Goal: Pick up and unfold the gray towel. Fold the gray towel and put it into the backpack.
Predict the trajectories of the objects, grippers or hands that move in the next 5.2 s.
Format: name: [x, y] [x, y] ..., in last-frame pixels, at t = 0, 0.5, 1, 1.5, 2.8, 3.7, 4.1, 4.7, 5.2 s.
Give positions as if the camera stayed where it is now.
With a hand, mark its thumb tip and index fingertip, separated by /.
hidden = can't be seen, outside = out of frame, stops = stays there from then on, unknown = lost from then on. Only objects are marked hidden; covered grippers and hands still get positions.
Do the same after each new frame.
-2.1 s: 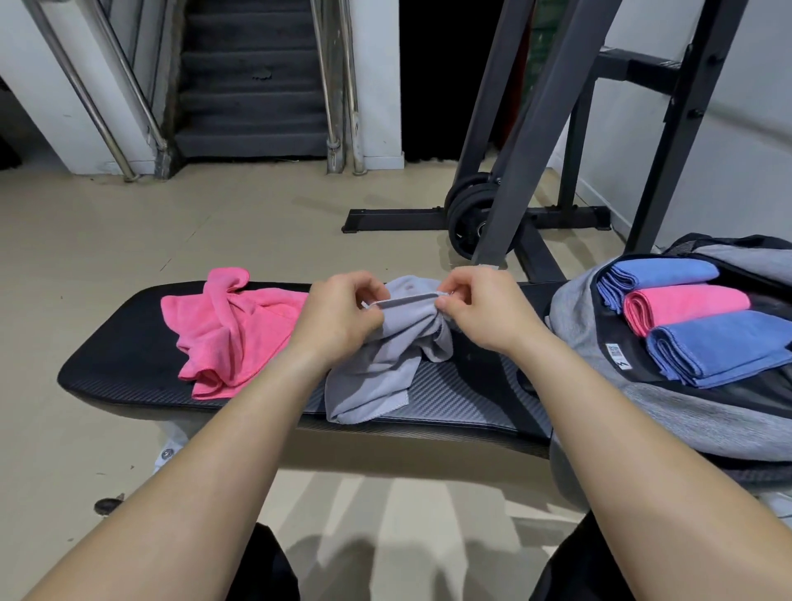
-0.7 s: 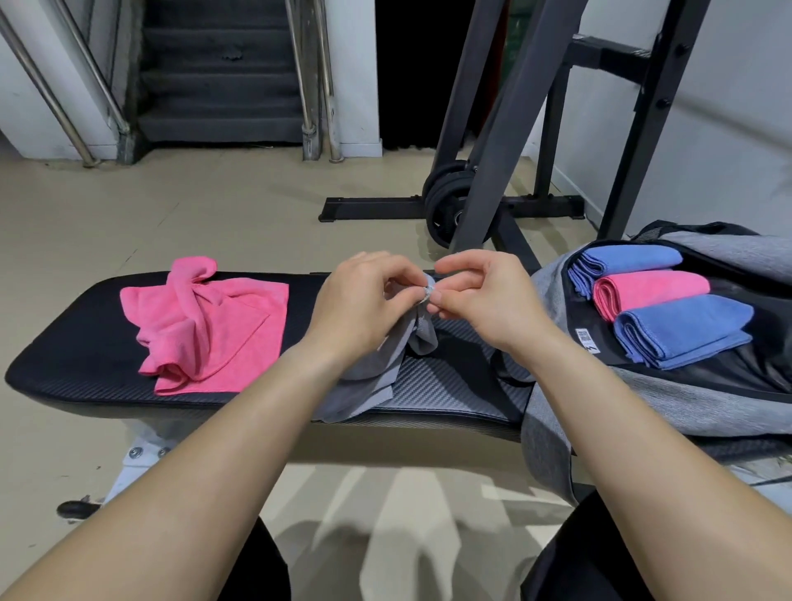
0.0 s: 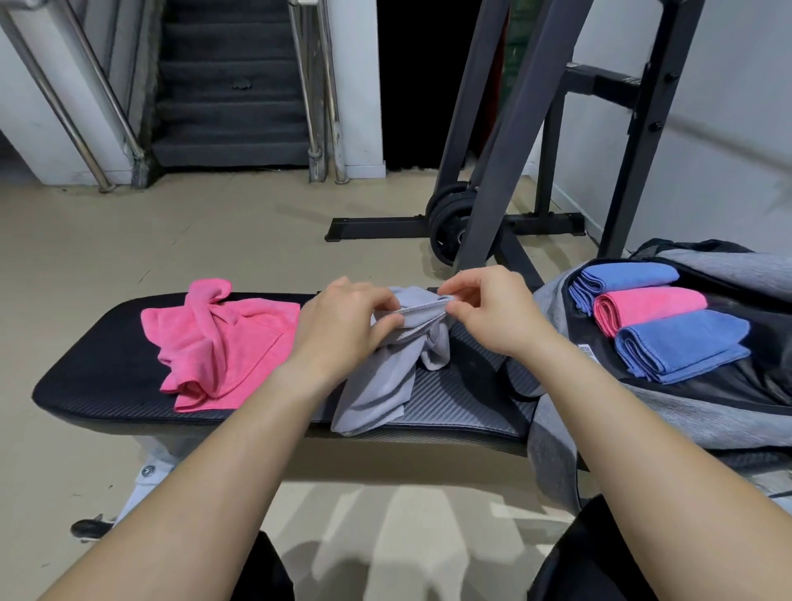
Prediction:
gray towel: [394, 353] [446, 295] [460, 295] [478, 311] [457, 305] [415, 260] [396, 264] [390, 268] [400, 333]
left hand: [403, 313]/[392, 312] [427, 304]/[400, 304] [419, 407]/[415, 388] [440, 377]/[434, 365] [318, 293]/[320, 292] [197, 19]/[217, 23] [186, 91]/[201, 103] [150, 82]/[172, 89] [286, 228]/[294, 228]
right hand: [450, 302]/[439, 295] [455, 138]/[428, 152] [513, 151]/[485, 160] [522, 199]/[504, 206] [588, 199]/[562, 208] [652, 87]/[624, 114] [594, 77]/[573, 89] [613, 82]/[577, 90] [510, 214]/[494, 214]

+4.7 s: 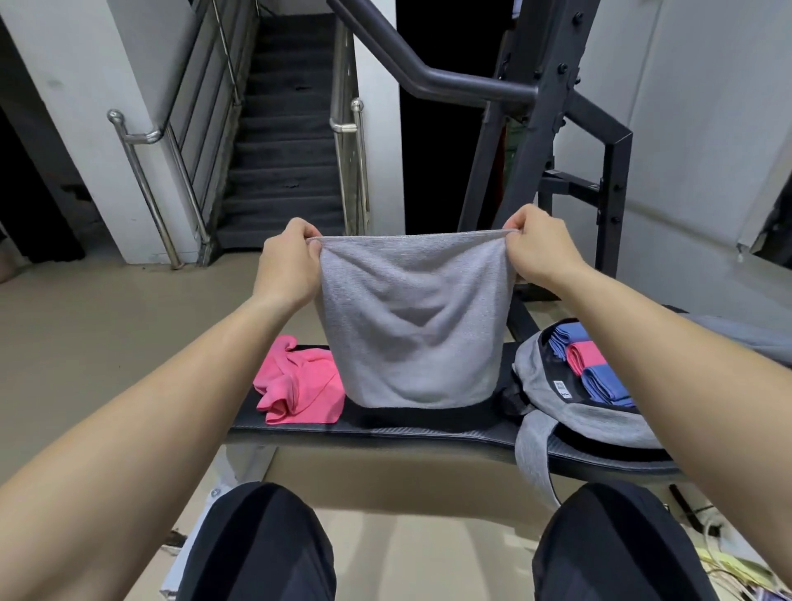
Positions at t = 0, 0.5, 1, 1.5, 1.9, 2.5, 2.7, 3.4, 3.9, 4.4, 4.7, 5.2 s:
gray towel: [416, 320] [421, 368] [421, 362] [423, 376] [426, 377] [418, 379] [420, 377] [411, 376] [411, 374] [417, 377] [419, 381] [427, 381]
left hand: [309, 237]/[315, 238] [347, 298]/[351, 298] [352, 317]/[356, 317] [366, 396]/[372, 395] [367, 405]/[370, 403] [470, 405]/[464, 381] [467, 391]/[465, 378] [444, 365]/[440, 360] [447, 362]/[447, 354] [472, 364]/[474, 356] [477, 357]/[481, 354] [483, 381]/[489, 364]
right hand: [521, 231]/[507, 233] [493, 288]/[484, 288] [481, 312]/[473, 312] [484, 375]/[485, 365] [485, 377]/[486, 366] [485, 396]/[493, 365] [487, 379]/[492, 355] [463, 393]/[473, 376] [480, 366]/[481, 362] [481, 364]/[478, 364] [484, 363]/[484, 362] [487, 363]/[485, 349]

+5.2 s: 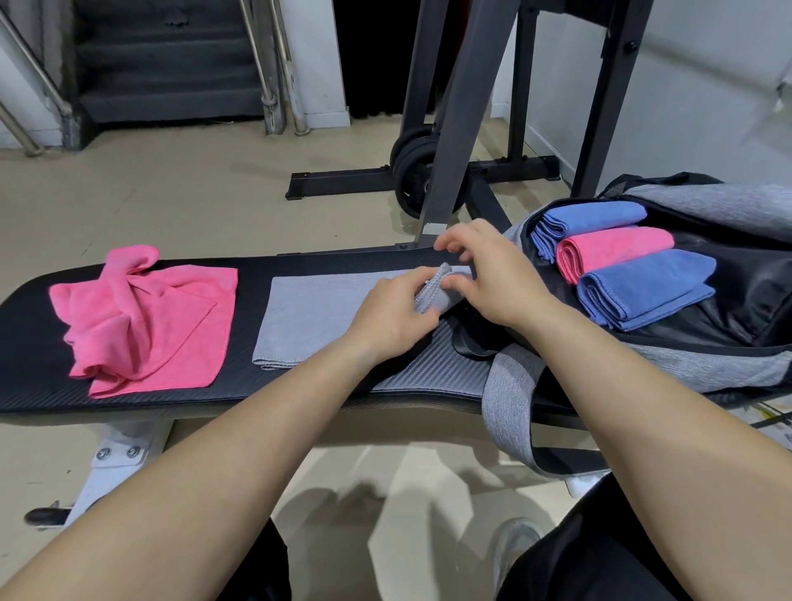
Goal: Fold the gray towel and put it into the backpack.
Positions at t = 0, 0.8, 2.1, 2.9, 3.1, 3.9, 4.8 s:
gray towel: [350, 312] [358, 268] [347, 326] [334, 326] [329, 322] [372, 324] [370, 320]
left hand: [437, 306]/[446, 278] [237, 265]/[248, 253] [290, 316]/[276, 285] [248, 315]/[232, 321] [250, 290]/[227, 286] [396, 277]/[397, 273] [361, 300]/[359, 271]
right hand: [443, 278]/[439, 255] [450, 212]/[440, 216] [393, 302]/[414, 267] [337, 338]/[335, 298] [335, 339]/[333, 298] [419, 327]/[420, 290] [374, 308]/[377, 269]

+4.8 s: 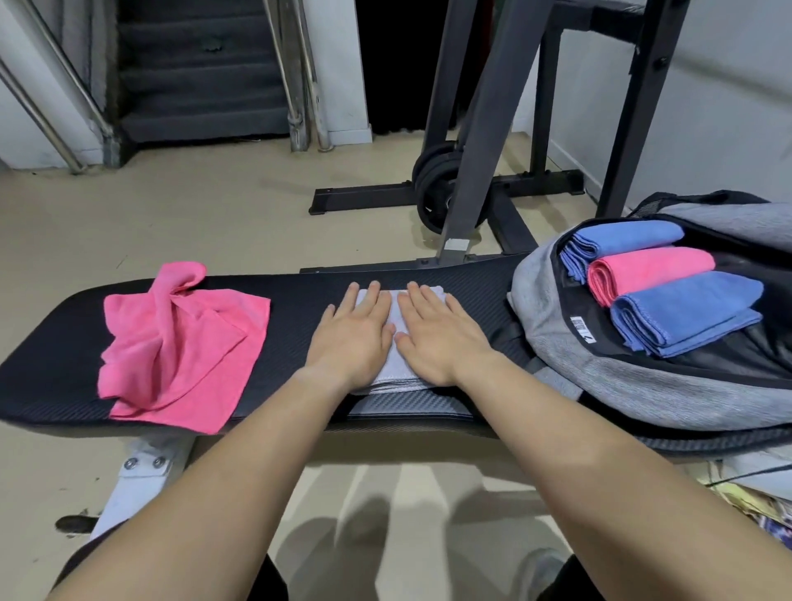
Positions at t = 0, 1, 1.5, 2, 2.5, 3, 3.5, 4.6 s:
gray towel: [396, 340] [393, 371] [384, 377] [383, 369] [379, 355] [380, 350] [382, 357] [391, 362]
left hand: [387, 320]/[384, 290] [361, 345]/[344, 319] [353, 359]/[326, 335] [353, 352]/[331, 333] [340, 334]/[337, 320] [345, 364]/[341, 346] [359, 380]/[347, 367] [371, 326]/[366, 315]
right hand: [400, 328]/[403, 288] [369, 343]/[355, 309] [373, 358]/[380, 289] [393, 343]/[407, 330] [415, 330]/[415, 313] [423, 339]/[406, 320] [403, 340]/[409, 341] [392, 320]/[396, 307]

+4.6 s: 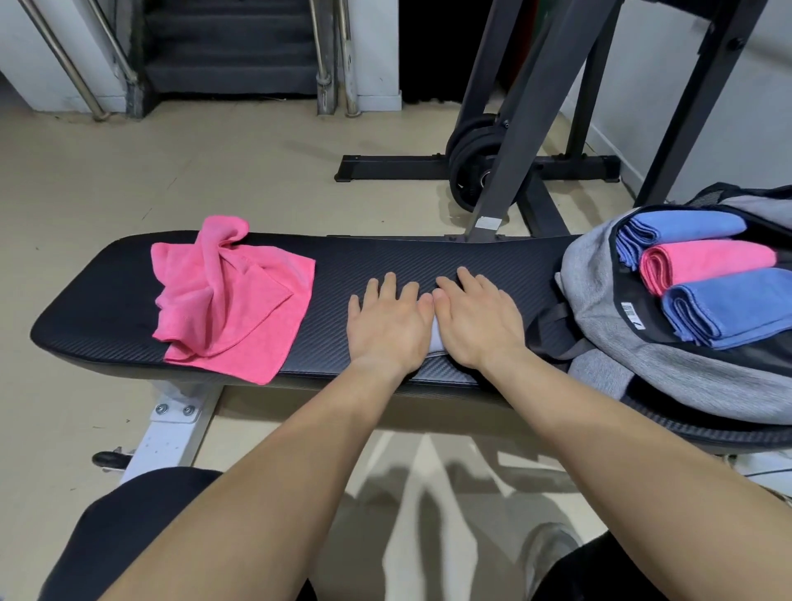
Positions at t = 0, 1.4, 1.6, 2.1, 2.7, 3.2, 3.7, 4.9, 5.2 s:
gray towel: [434, 332] [437, 335] [453, 345] [726, 282] outside outside outside [765, 361] [765, 362]
left hand: [420, 295]/[411, 284] [428, 333]/[409, 312] [442, 344]/[418, 318] [695, 271]/[653, 246] [786, 352]/[770, 316] [791, 334]/[774, 311] outside/[777, 309] [761, 337]/[741, 285] [760, 341]/[738, 292]
right hand: [442, 290]/[442, 278] [442, 335]/[449, 309] [464, 360]/[473, 324] [738, 269]/[755, 234] outside outside outside [770, 317]/[767, 276] [779, 320]/[765, 279]

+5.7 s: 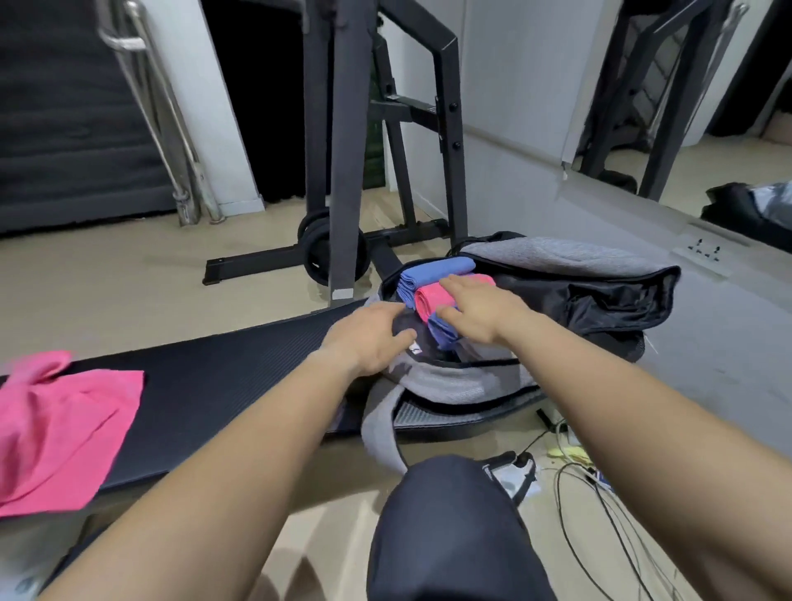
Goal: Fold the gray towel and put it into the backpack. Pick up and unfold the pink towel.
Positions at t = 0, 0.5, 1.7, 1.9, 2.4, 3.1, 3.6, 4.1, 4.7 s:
loose pink towel: [56, 434] [56, 434] [257, 377] [267, 373] [271, 376] [259, 374] [272, 381] [275, 380] [239, 381]
left hand: [413, 329]/[405, 302] [75, 425]/[70, 393] [132, 406]/[142, 402] [153, 388]/[137, 384] [127, 377]/[137, 374] [222, 397]/[216, 378] [207, 377]/[200, 378] [236, 367]/[229, 378] [263, 365]/[268, 370]
right hand: [441, 305]/[445, 285] [135, 388]/[149, 352] [244, 434]/[239, 380] [274, 419]/[272, 394] [297, 390]/[315, 392] [230, 387]/[227, 394] [286, 423]/[301, 396] [323, 431]/[316, 418] [267, 381]/[271, 383]

